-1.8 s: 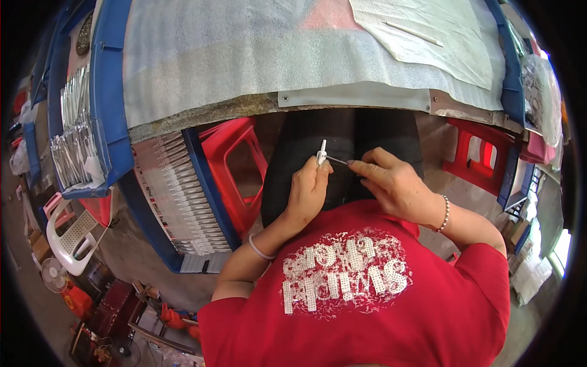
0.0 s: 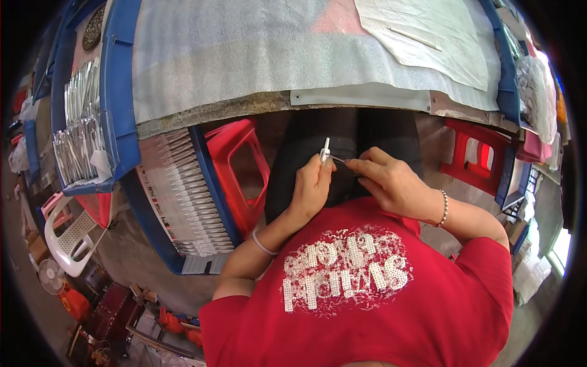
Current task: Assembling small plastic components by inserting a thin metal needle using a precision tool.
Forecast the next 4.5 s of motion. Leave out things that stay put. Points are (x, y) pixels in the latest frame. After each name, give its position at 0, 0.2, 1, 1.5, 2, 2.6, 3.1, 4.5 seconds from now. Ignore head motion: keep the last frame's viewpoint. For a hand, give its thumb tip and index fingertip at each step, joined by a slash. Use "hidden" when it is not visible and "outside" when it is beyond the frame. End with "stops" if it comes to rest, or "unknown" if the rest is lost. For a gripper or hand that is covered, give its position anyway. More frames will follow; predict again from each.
silver drafting compass with white top: (325, 155) (327, 158) (324, 153) (322, 154) (323, 154) (322, 156) (323, 151) (331, 167)
small screwdriver: (346, 162) (342, 164) (351, 160) (345, 164) (346, 157) (347, 160) (343, 156) (376, 173)
left hand: (328, 161)/(331, 169) (330, 162)/(327, 167) (328, 160)/(324, 165) (327, 161)/(330, 171) (327, 160)/(324, 165) (327, 160)/(326, 165) (327, 158)/(327, 162) (327, 173)/(327, 169)
right hand: (366, 183)/(352, 163) (356, 174)/(353, 159) (348, 173)/(342, 161) (364, 184)/(353, 167) (353, 168)/(347, 157) (357, 173)/(343, 158) (345, 160)/(335, 149) (322, 194)/(332, 204)

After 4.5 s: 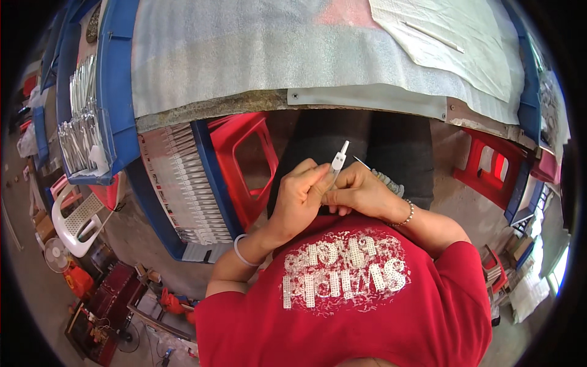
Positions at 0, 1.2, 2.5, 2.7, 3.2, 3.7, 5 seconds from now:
silver drafting compass with white top: (335, 169) (326, 180) (331, 166) (331, 165) (334, 165) (334, 157) (337, 150)
small screwdriver: (383, 180) (383, 180) (364, 178) (361, 175) (356, 174) (343, 162) (363, 161)
left hand: (329, 176)/(330, 171) (322, 190)/(323, 184) (335, 171)/(345, 175) (336, 170)/(344, 177) (338, 169)/(341, 174) (338, 167)/(332, 170) (341, 157)/(340, 161)
right hand: (323, 197)/(332, 208) (318, 209)/(326, 219) (381, 206)/(371, 180) (377, 203)/(366, 178) (373, 184)/(364, 167) (369, 190)/(351, 168) (375, 175)/(365, 158)

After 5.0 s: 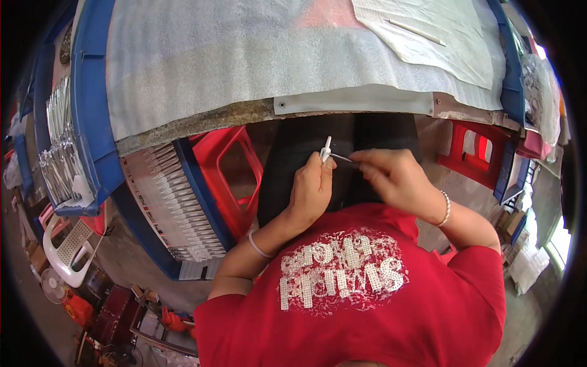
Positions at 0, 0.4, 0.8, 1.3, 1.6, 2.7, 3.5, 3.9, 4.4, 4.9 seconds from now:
silver drafting compass with white top: (325, 154) (324, 155) (323, 150) (318, 146) (315, 152) hidden (325, 202) (329, 201) (333, 199) (324, 186)
small screwdriver: (352, 162) (336, 159) (354, 158) (329, 149) (341, 163) hidden hidden hidden hidden hidden
small white wiping cloth: hidden hidden hidden hidden hidden (360, 192) (348, 183) (335, 180) (354, 179) (338, 180)
left hand: (330, 160)/(329, 165) (328, 162)/(326, 166) (326, 156)/(324, 160) (324, 154)/(322, 158) (321, 161)/(325, 164) (344, 200)/(337, 193) (336, 213)/(328, 204) (324, 201)/(320, 193) (333, 210)/(332, 208) (320, 201)/(319, 189)
right hand: (366, 176)/(355, 160) (357, 181)/(344, 162) (353, 171)/(343, 152) (350, 167)/(338, 150) (356, 180)/(348, 165) (393, 192)/(387, 185) (348, 212)/(339, 204) (352, 181)/(346, 173) (363, 193)/(359, 186) (350, 184)/(348, 178)

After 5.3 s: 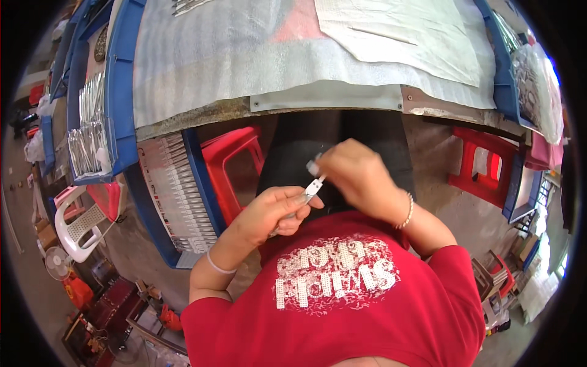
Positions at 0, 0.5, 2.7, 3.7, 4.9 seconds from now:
silver drafting compass with white top: (308, 194) (309, 190) (174, 220) hidden hidden
left hand: (304, 203)/(317, 209) (302, 201)/(310, 188) (237, 222)/(214, 211) (236, 221)/(219, 212) (333, 211)/(340, 203)
right hand: (332, 182)/(322, 170) (335, 182)/(326, 171) (182, 218)/(178, 213) (180, 222)/(178, 219) (341, 189)/(336, 177)

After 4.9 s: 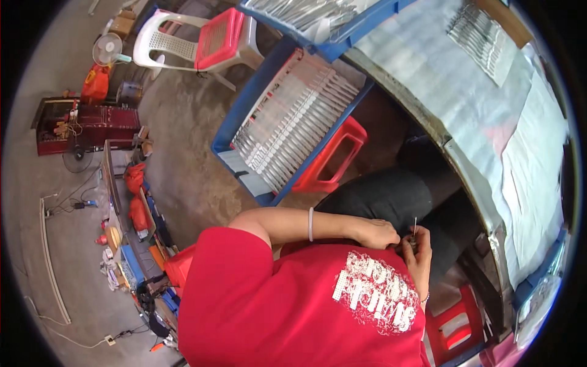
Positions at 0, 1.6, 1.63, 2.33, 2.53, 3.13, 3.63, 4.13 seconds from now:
small screwdriver: (414, 239) (420, 217) (420, 219) (449, 210) (447, 219) (436, 226) (429, 229) (427, 225)
silver drafting compass with white top: hidden (510, 41) (514, 49) (412, 218) (416, 208) (416, 202) stops
left hand: (384, 247)/(391, 246) (500, 42)/(507, 40) (504, 50)/(511, 46) (409, 217)/(406, 229) (414, 209)/(412, 223) (416, 207)/(414, 219) (412, 211)/(407, 212) (412, 210)/(406, 208)
right hand: (409, 240)/(415, 230) (412, 220)/(417, 208) (412, 221)/(417, 209) (444, 207)/(438, 205) (433, 222)/(450, 207) (431, 249)/(442, 232) (432, 239)/(435, 227) (422, 241)/(427, 213)

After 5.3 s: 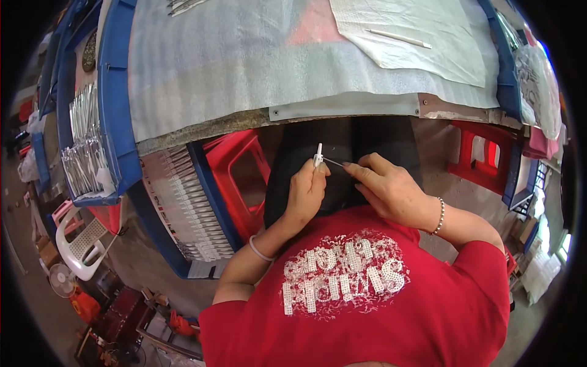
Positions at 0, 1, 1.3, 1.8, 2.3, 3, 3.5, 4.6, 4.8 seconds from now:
small screwdriver: (344, 166) (346, 164) (347, 164) (341, 167) (344, 163) (328, 159) (343, 166) (349, 162) (350, 162)
right hand: (365, 187)/(350, 166) (357, 181)/(337, 161) (349, 174)/(338, 160) (362, 187)/(346, 168) (359, 175)/(345, 159) (357, 179)/(336, 163) (363, 187)/(348, 166) (354, 179)/(332, 164) (350, 177)/(337, 163)

